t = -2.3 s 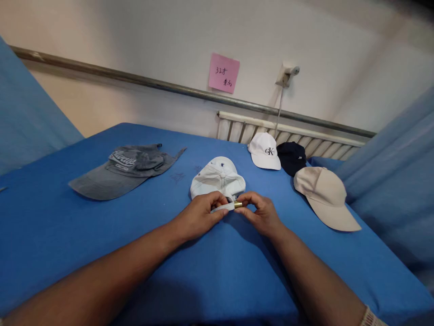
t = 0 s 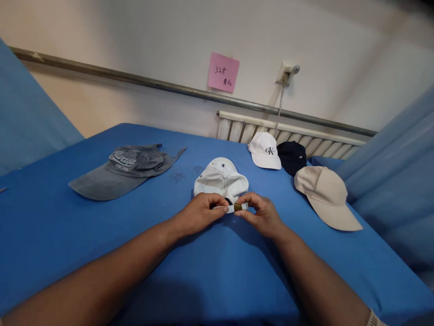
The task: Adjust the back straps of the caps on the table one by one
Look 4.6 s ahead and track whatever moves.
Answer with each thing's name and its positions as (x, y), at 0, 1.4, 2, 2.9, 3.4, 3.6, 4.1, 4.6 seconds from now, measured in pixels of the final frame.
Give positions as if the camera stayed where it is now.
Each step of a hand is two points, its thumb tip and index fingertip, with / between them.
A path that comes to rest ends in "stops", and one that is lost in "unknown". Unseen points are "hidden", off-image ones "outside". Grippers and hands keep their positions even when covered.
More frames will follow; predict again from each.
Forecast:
left hand: (231, 210)/(230, 215) (230, 206)/(231, 210) (230, 208)/(227, 212) (229, 208)/(227, 212) (219, 187)/(224, 191) (224, 198)/(228, 200) (227, 212)/(235, 197) (226, 211)/(233, 198)
right hand: (235, 213)/(238, 208) (233, 212)/(232, 206) (234, 215)/(233, 207) (232, 215)/(232, 208) (238, 208)/(238, 201) (238, 208)/(238, 200) (234, 208)/(235, 200) (232, 207)/(234, 200)

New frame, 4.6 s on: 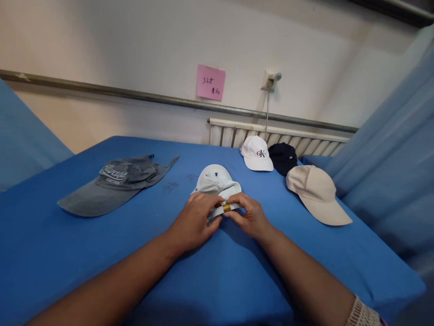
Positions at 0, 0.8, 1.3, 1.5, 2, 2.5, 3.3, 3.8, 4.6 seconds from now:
left hand: (220, 217)/(225, 204) (217, 206)/(216, 197) (221, 213)/(221, 202) (222, 215)/(223, 204) (222, 214)/(223, 205) (222, 218)/(225, 209) (221, 220)/(225, 215) (221, 221)/(225, 216) (221, 224)/(224, 221)
right hand: (225, 213)/(226, 206) (238, 193)/(238, 199) (233, 196)/(231, 206) (232, 197)/(235, 205) (233, 196)/(237, 202) (232, 206)/(230, 201) (227, 218)/(222, 211) (229, 220)/(220, 210) (231, 219)/(225, 217)

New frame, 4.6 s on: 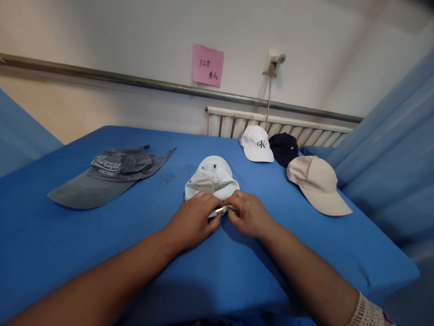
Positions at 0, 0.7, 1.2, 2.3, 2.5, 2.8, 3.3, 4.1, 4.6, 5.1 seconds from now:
left hand: (219, 216)/(222, 213) (217, 217)/(219, 214) (219, 213)/(222, 210) (224, 203)/(223, 201) (226, 204)/(222, 206) (224, 202)/(221, 201) (220, 205)/(226, 198) (219, 202)/(217, 195) (220, 204)/(220, 199) (216, 200)/(213, 201)
right hand: (230, 211)/(224, 209) (229, 208)/(224, 209) (232, 202)/(229, 203) (224, 200)/(227, 200) (220, 205)/(223, 202) (220, 205)/(223, 202) (226, 198)/(227, 202) (225, 199)/(220, 208) (224, 204)/(223, 196) (224, 198)/(225, 199)

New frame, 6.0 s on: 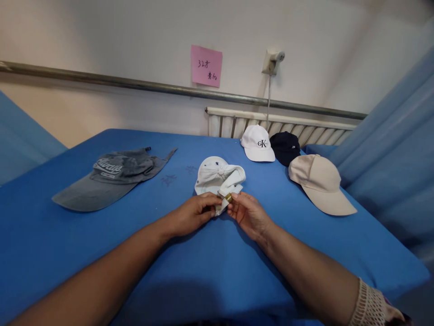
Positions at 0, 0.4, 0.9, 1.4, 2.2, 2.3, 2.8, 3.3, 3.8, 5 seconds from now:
pale blue-white cap with brass strap buckle: (219, 181) (218, 181) (217, 180) (216, 177) (217, 177) (217, 177) (211, 176) (225, 172) (228, 174) (227, 175)
left hand: (220, 213)/(227, 214) (216, 217)/(217, 216) (217, 210)/(216, 212) (217, 207)/(215, 212) (219, 201)/(219, 191) (220, 201)/(219, 190) (215, 195)/(212, 183) (208, 189)/(210, 180) (217, 194)/(218, 188) (225, 199)/(222, 188)
right hand: (232, 195)/(231, 196) (230, 196)/(231, 197) (230, 194)/(230, 196) (227, 197)/(227, 198) (227, 195)/(228, 195) (225, 195)/(227, 195) (231, 190)/(229, 191) (239, 182)/(240, 180) (233, 187)/(237, 185) (235, 190)/(239, 191)

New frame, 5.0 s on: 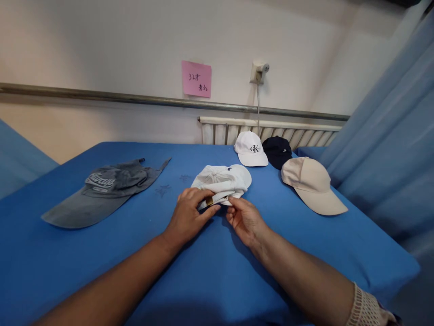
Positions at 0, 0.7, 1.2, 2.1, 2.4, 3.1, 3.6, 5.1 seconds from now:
left hand: (219, 207)/(216, 196) (217, 205)/(213, 203) (215, 202)/(219, 191) (212, 203)/(210, 213) (209, 207)/(206, 216) (213, 209)/(206, 215) (214, 205)/(209, 211) (213, 209)/(221, 203)
right hand: (228, 197)/(232, 198) (223, 201)/(225, 206) (221, 206)/(223, 209) (220, 207)/(222, 210) (220, 209)/(221, 210) (217, 211)/(218, 210) (218, 210)/(219, 211) (223, 204)/(224, 205)

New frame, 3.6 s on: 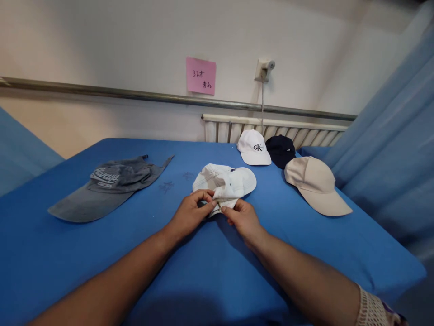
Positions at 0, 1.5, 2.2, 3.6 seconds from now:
left hand: (217, 202)/(212, 208) (216, 206)/(224, 200) (219, 204)/(219, 199) (214, 205)/(210, 197)
right hand: (221, 207)/(222, 208) (227, 202)/(227, 202) (221, 203)/(225, 207) (235, 191)/(237, 190)

